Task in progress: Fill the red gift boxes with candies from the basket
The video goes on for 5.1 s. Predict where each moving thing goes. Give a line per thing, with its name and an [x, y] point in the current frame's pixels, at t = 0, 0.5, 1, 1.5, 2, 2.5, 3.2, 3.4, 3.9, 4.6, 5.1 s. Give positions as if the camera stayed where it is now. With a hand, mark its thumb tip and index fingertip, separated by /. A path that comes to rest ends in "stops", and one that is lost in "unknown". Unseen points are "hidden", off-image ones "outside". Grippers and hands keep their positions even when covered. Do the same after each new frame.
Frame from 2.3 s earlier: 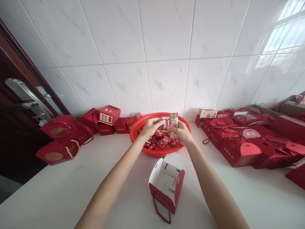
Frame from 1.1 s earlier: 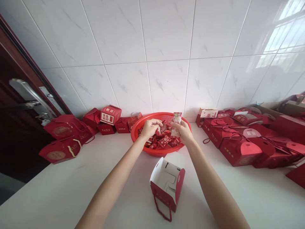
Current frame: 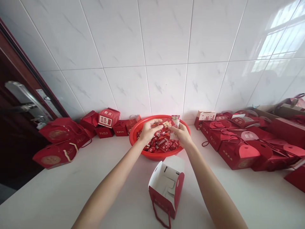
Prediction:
red candy packet with gold print: [166, 125] [169, 125] [171, 127] [174, 128] [174, 128] [174, 128] [171, 127] [169, 127] [170, 126] [173, 126] [173, 127]
left hand: [163, 126]/[162, 121] [169, 130]/[167, 128] [167, 140]/[166, 134] [157, 134]/[162, 128] [162, 137]/[166, 134] [163, 139]/[166, 130] [161, 133]/[165, 129] [159, 132]/[165, 129] [161, 131]/[164, 131] [154, 125]/[157, 120] [158, 133]/[157, 131]
right hand: [167, 125]/[170, 124] [166, 126]/[167, 125] [171, 121]/[172, 122] [173, 121]/[173, 123] [172, 121]/[173, 124] [172, 121]/[173, 124] [167, 124]/[171, 127] [165, 127]/[169, 129] [165, 130]/[170, 129] [167, 126]/[172, 126] [170, 123]/[172, 125]

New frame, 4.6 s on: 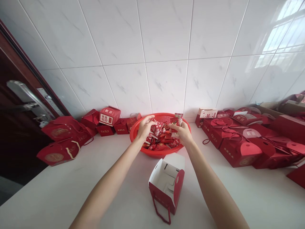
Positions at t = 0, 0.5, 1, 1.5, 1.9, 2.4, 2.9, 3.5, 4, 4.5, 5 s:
red candy packet with white label: hidden hidden hidden hidden hidden hidden [156, 124] [165, 121] [170, 120] stops
left hand: [155, 123]/[157, 118] [158, 131]/[158, 129] [156, 126]/[159, 125] [150, 126]/[150, 129] [158, 132]/[159, 131] [159, 128]/[162, 122] [160, 124]/[160, 118] [166, 124]/[170, 121] [167, 126]/[171, 119] [156, 139]/[161, 139] [152, 131]/[156, 129]
right hand: [167, 124]/[172, 124] [170, 120]/[172, 123] [171, 123]/[172, 123] [173, 123]/[174, 121] [173, 123]/[174, 122] [173, 123]/[174, 121] [173, 122]/[174, 121] [172, 122]/[173, 121] [172, 120]/[172, 120] [173, 120]/[176, 122] [171, 122]/[173, 121]

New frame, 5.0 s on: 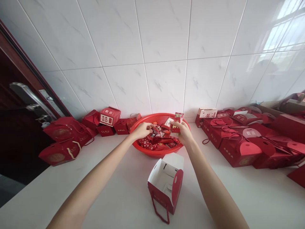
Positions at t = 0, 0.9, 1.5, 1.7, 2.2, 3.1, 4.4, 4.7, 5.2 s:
long pink and white candy packet: [177, 124] [177, 125] [176, 125] [177, 124] [176, 126] [178, 124] [177, 123] [176, 123] [172, 127]
red candy packet with white label: [169, 123] [171, 122] [170, 122] [171, 122] [171, 123] [172, 122] [170, 124] [168, 126] [161, 124]
left hand: [151, 131]/[156, 129] [148, 129]/[154, 127] [154, 139]/[158, 131] [151, 135]/[155, 133] [153, 135]/[154, 137] [171, 142]/[170, 141] [169, 124]/[164, 121] [168, 126]/[164, 122] [161, 123]/[158, 119]
right hand: [170, 122]/[173, 121] [171, 118]/[171, 121] [171, 117]/[171, 121] [171, 117]/[171, 120] [171, 117]/[170, 121] [172, 120]/[174, 121] [170, 121]/[172, 121] [168, 122]/[170, 121] [163, 127]/[166, 126]

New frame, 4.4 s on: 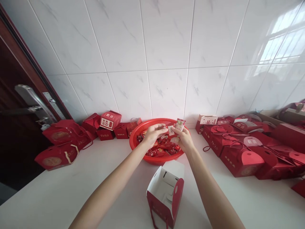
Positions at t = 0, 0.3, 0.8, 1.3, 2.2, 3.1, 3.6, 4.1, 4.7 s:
long pink and white candy packet: [178, 129] [177, 129] [173, 133] [173, 135] [179, 139] [180, 144] [178, 146] [170, 167] [162, 165]
red candy packet with gold print: hidden hidden hidden hidden [170, 142] [174, 154] [174, 160] [168, 185] [162, 192]
red candy packet with white label: [171, 130] [170, 132] [162, 131] [154, 139] [153, 147] [158, 185] [150, 209] stops
small red wrapped candy: [160, 128] [159, 129] [154, 130] [146, 131] [147, 134] [157, 162] [153, 170] [152, 168] [149, 166]
left hand: [170, 130]/[165, 126] [169, 132]/[165, 128] [162, 129]/[160, 125] [157, 131]/[156, 127] [155, 136]/[156, 132] [165, 169]/[170, 170] [158, 177]/[158, 182] unknown
right hand: [171, 127]/[173, 126] [169, 128]/[171, 127] [164, 133]/[167, 132] [161, 141]/[167, 141] [168, 143]/[172, 140] [169, 150]/[176, 151] [170, 152]/[180, 154] [171, 177]/[174, 178] [170, 170]/[173, 171]

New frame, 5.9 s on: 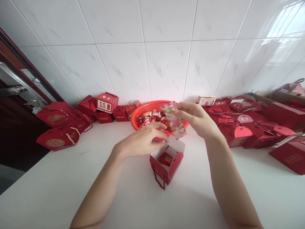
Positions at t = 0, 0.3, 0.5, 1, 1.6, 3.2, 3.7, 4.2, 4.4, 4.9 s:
red gift box with rope handle: [167, 163] [167, 163] [167, 163] [166, 159] [165, 162] [161, 162] [159, 163] [156, 165] stops
long pink and white candy packet: [173, 120] [172, 124] [170, 125] [171, 151] [163, 152] [157, 157] stops
left hand: [164, 146]/[169, 148] [158, 147]/[162, 149] [155, 149]/[153, 153] [159, 152]/[161, 148] [153, 159]/[158, 148] unknown
right hand: [171, 112]/[177, 118] [172, 113]/[173, 112] [172, 116]/[173, 112] [171, 144]/[170, 146] [165, 146]/[162, 147] [173, 146]/[169, 143] unknown

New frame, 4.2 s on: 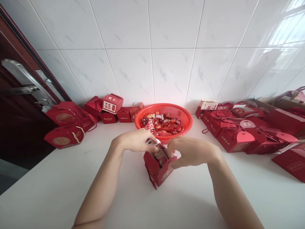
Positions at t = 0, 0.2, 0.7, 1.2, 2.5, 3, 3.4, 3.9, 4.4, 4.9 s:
red gift box with rope handle: [160, 165] [160, 166] [160, 167] [161, 170] [168, 168] [166, 167] [164, 168] [165, 166] [165, 168] [169, 163]
right hand: [170, 168]/[174, 166] [174, 165]/[175, 162] [175, 166]/[170, 164] [177, 164]/[176, 169] [177, 173]/[174, 157] [175, 171]/[172, 154] [174, 180]/[173, 170] [174, 176]/[170, 163] [176, 164]/[172, 155] [179, 154]/[178, 148]

